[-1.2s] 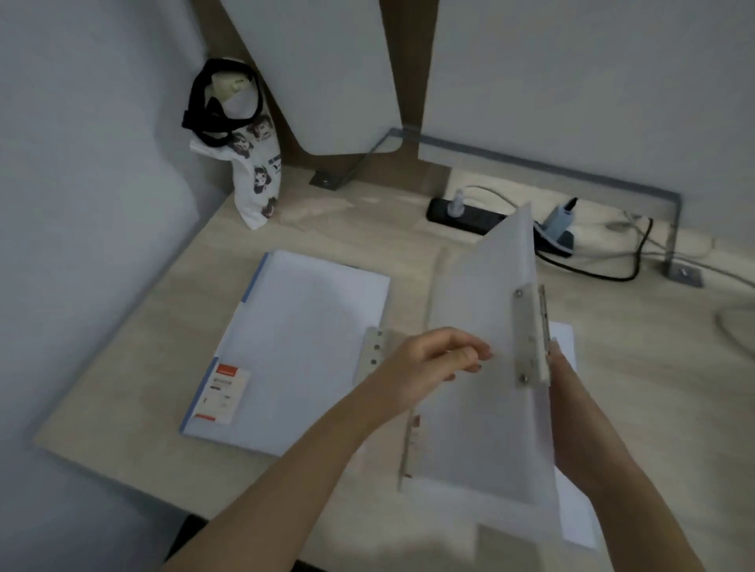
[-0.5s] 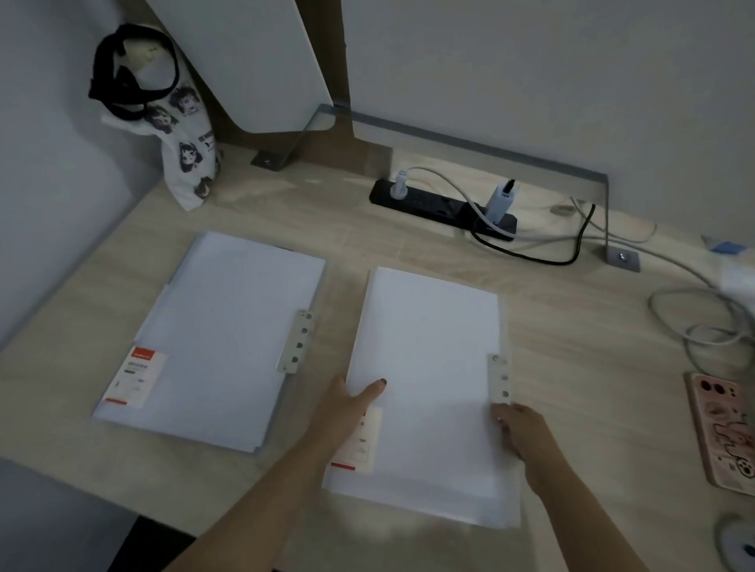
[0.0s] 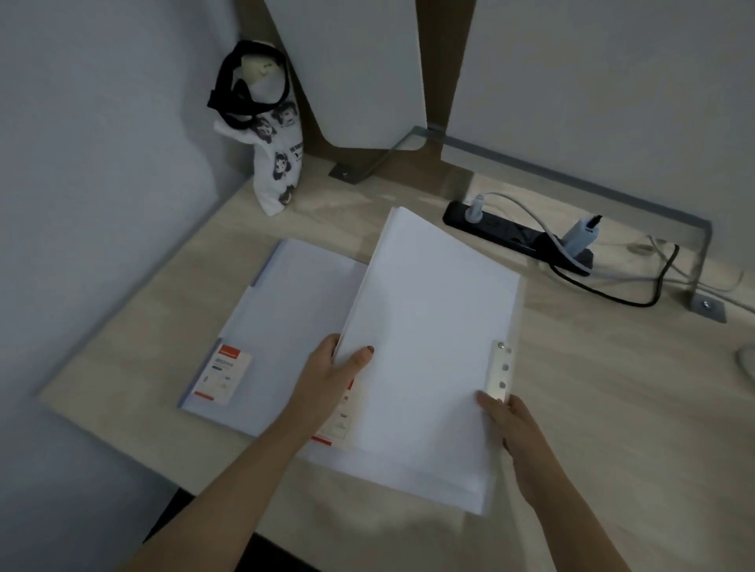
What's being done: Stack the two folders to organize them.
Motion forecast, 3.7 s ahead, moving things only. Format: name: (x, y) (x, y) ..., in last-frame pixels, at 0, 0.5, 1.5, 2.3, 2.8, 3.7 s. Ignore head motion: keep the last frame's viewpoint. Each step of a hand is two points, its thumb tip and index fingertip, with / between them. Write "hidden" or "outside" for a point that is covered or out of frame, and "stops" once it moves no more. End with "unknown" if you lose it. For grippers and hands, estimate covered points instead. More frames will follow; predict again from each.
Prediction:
translucent white folder: (419, 360) (309, 345) (299, 342) (369, 293) (346, 280) (324, 253)
blue-backed folder: (287, 336) hidden hidden (384, 228) hidden hidden
left hand: (370, 347)/(367, 345) (255, 320)/(245, 329) (259, 313)/(252, 330) (299, 323)/(292, 291) (298, 274)/(277, 265) (288, 228)/(275, 212)
right hand: (477, 394)/(477, 396) (363, 376)/(372, 367) (344, 357)/(344, 361) (410, 320)/(424, 291) (394, 315)/(399, 306) (357, 264)/(360, 275)

